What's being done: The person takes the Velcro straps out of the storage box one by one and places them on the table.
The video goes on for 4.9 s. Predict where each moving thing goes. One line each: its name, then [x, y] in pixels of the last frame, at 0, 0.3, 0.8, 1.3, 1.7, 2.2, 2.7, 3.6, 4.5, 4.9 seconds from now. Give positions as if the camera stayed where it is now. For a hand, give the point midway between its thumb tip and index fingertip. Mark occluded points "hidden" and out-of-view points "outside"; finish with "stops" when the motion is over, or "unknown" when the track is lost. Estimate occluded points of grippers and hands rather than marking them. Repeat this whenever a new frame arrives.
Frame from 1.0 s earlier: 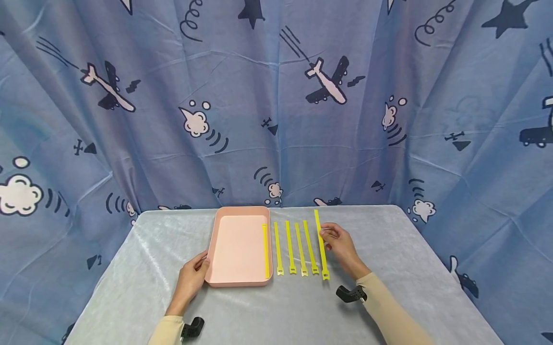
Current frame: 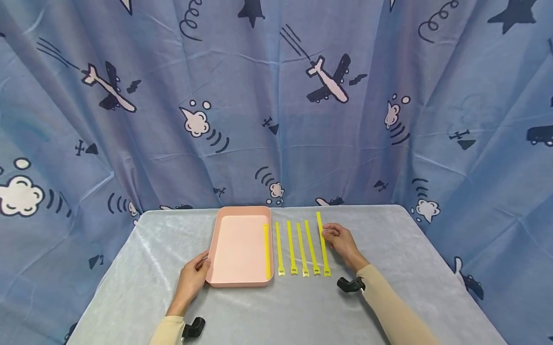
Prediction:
right hand: [332, 229] [333, 231] [335, 231] [334, 228] [325, 228] [311, 232] [299, 238] [281, 237] [269, 250] [269, 256]

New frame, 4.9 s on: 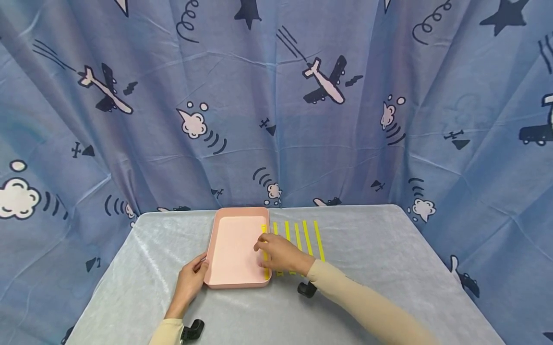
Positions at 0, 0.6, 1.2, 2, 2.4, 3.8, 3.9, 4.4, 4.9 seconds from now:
yellow Velcro strap: [266, 252] [265, 252] [264, 251] [257, 253] [257, 253] [254, 246] [253, 246] [260, 245] [265, 241]
right hand: [267, 257] [267, 260] [267, 262] [264, 258] [263, 259] [257, 246] [257, 245] [264, 237] [270, 228]

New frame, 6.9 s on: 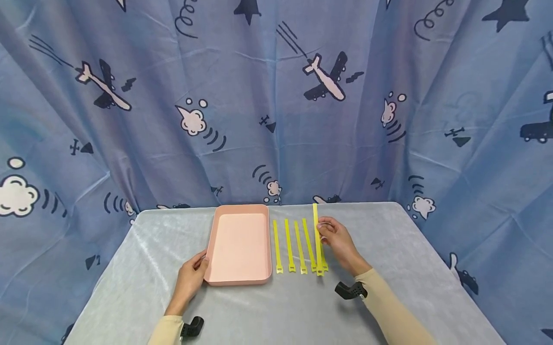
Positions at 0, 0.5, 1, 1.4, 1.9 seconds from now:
yellow Velcro strap: [317, 240] [329, 244] stops
right hand: [326, 223] [337, 226] stops

